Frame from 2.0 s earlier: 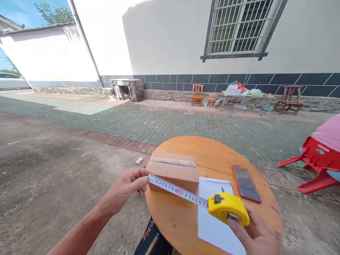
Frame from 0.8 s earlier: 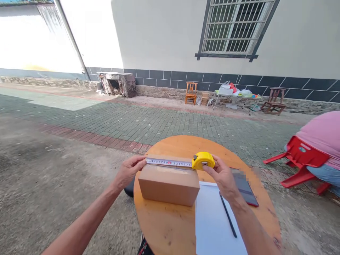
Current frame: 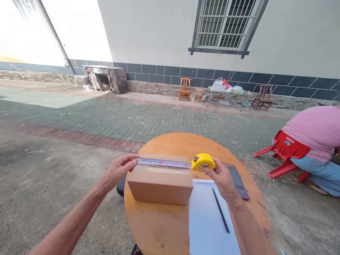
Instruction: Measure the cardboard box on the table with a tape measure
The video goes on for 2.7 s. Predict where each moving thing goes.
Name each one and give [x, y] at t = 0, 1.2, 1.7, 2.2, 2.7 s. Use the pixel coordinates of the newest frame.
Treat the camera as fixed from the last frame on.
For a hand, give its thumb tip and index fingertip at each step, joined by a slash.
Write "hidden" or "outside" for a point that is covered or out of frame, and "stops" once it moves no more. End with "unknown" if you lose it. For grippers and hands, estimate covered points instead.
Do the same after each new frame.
yellow tape measure: [203, 162] [164, 206] [155, 219] [156, 219] [152, 221]
left hand: [138, 160]/[139, 158] [162, 152]/[166, 154] [162, 158]/[166, 160] stops
right hand: [204, 166]/[203, 157] [151, 218]/[171, 190] [142, 232]/[161, 202] [142, 234]/[160, 201] [139, 243]/[158, 201]

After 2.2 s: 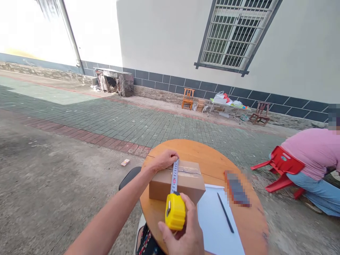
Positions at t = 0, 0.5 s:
right hand: [167, 221]/[182, 195] [165, 229]/[181, 194]

